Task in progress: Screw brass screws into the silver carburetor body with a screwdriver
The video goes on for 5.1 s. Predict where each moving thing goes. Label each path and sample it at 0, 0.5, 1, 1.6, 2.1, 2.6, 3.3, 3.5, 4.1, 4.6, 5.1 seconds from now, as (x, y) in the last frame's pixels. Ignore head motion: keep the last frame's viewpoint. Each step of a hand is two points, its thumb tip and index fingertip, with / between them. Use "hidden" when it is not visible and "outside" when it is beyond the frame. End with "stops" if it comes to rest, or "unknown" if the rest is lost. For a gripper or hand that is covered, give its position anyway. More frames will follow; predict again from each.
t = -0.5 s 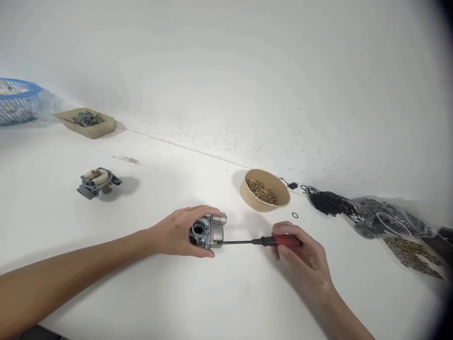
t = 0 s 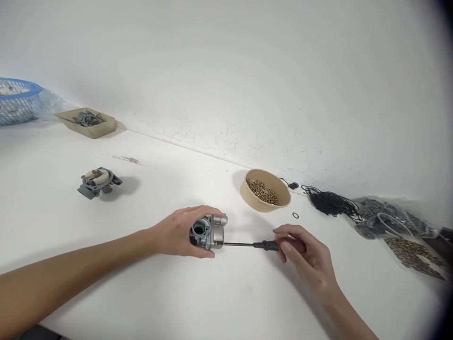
red and black screwdriver: (263, 246) (265, 247) (267, 249) (267, 248) (269, 252) (270, 256) (266, 253) stops
right hand: (282, 239)/(276, 235) (293, 235)/(284, 222) (293, 240)/(280, 236) (293, 250)/(286, 224) (292, 255)/(286, 230) (288, 262)/(281, 247) (272, 260)/(265, 249) (273, 258)/(261, 243) (282, 251)/(272, 246) (281, 250)/(269, 241) (284, 246)/(270, 246)

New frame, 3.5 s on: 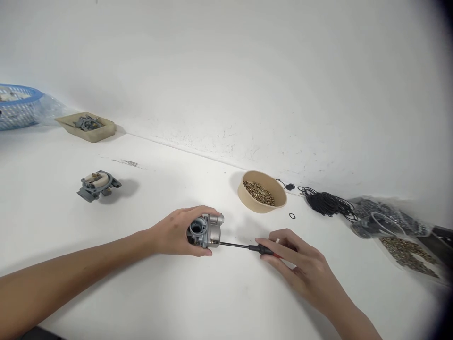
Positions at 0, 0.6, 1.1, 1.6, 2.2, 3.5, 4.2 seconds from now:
right hand: (268, 256)/(256, 243) (276, 249)/(267, 245) (275, 248)/(264, 240) (278, 244)/(266, 245) (273, 260)/(265, 255) (266, 262)/(260, 255) (270, 258)/(260, 247)

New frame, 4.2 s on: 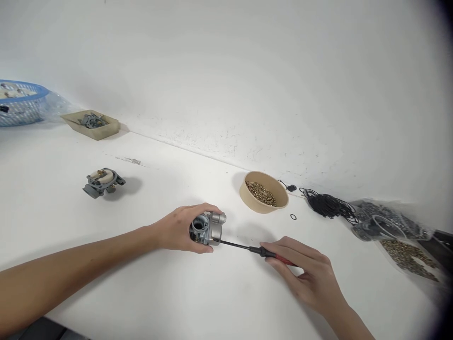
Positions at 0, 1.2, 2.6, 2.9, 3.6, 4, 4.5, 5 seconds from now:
red and black screwdriver: (261, 251) (263, 260) (257, 243) stops
left hand: (210, 251)/(222, 215) (209, 252)/(222, 217) (211, 253)/(221, 214) (211, 253)/(221, 215) (209, 258)/(222, 215) (202, 248)/(226, 222) (201, 244)/(224, 225) (202, 242)/(223, 228)
right hand: (272, 256)/(262, 246) (277, 261)/(264, 256) (270, 230)/(269, 246) (273, 229)/(268, 236) (273, 232)/(267, 234) (275, 230)/(267, 238) (274, 233)/(267, 234) (272, 237)/(265, 237)

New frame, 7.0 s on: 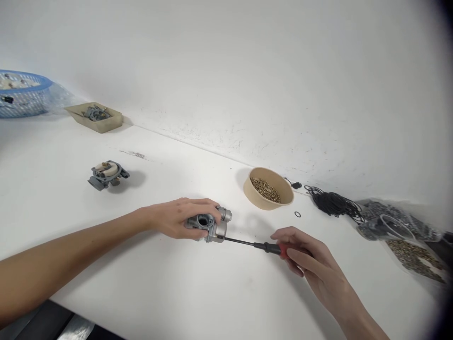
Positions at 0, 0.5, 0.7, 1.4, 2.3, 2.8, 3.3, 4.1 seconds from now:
red and black screwdriver: (265, 246) (265, 244) (264, 243) (265, 239) (263, 239) (271, 237) (270, 236) (268, 234)
left hand: (204, 233)/(218, 226) (204, 232)/(218, 226) (204, 233)/(218, 226) (205, 232)/(218, 226) (207, 224)/(213, 235) (212, 231)/(220, 239) (211, 244)/(205, 236) (214, 238)/(213, 237)
right hand: (283, 241)/(274, 241) (287, 238)/(279, 243) (284, 237)/(277, 241) (286, 239)/(282, 236) (285, 238)/(282, 236) (295, 235)/(290, 231) (295, 234)/(289, 231) (292, 232)/(287, 229)

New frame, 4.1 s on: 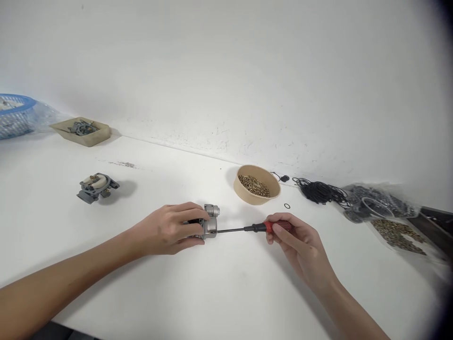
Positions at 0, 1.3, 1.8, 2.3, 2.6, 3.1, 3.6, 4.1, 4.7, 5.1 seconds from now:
left hand: (202, 237)/(201, 236) (200, 237)/(196, 236) (197, 238)/(199, 237) (195, 236)/(198, 236) (190, 228)/(195, 236) (185, 223)/(195, 236) stops
right hand: (273, 223)/(271, 220) (269, 223)/(265, 222) (271, 224)/(264, 223) (272, 227)/(265, 222) (272, 224)/(265, 223) (273, 223)/(266, 228) (268, 228)/(264, 227) (269, 225)/(266, 226) (268, 225)/(265, 228) (270, 229)/(269, 227)

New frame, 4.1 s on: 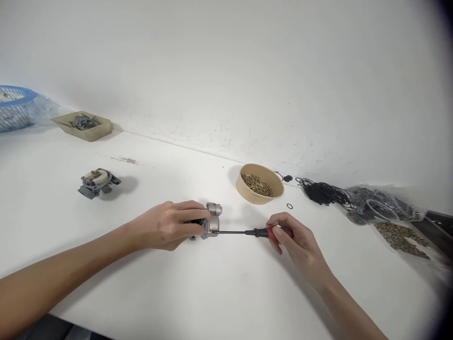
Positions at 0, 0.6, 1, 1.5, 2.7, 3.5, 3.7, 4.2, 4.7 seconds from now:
right hand: (274, 226)/(270, 226) (273, 225)/(269, 228) (275, 229)/(273, 227) (276, 227)/(273, 227) (276, 223)/(270, 223) (282, 222)/(273, 218) (283, 219)/(273, 216) (281, 220)/(272, 219) (282, 223)/(276, 217)

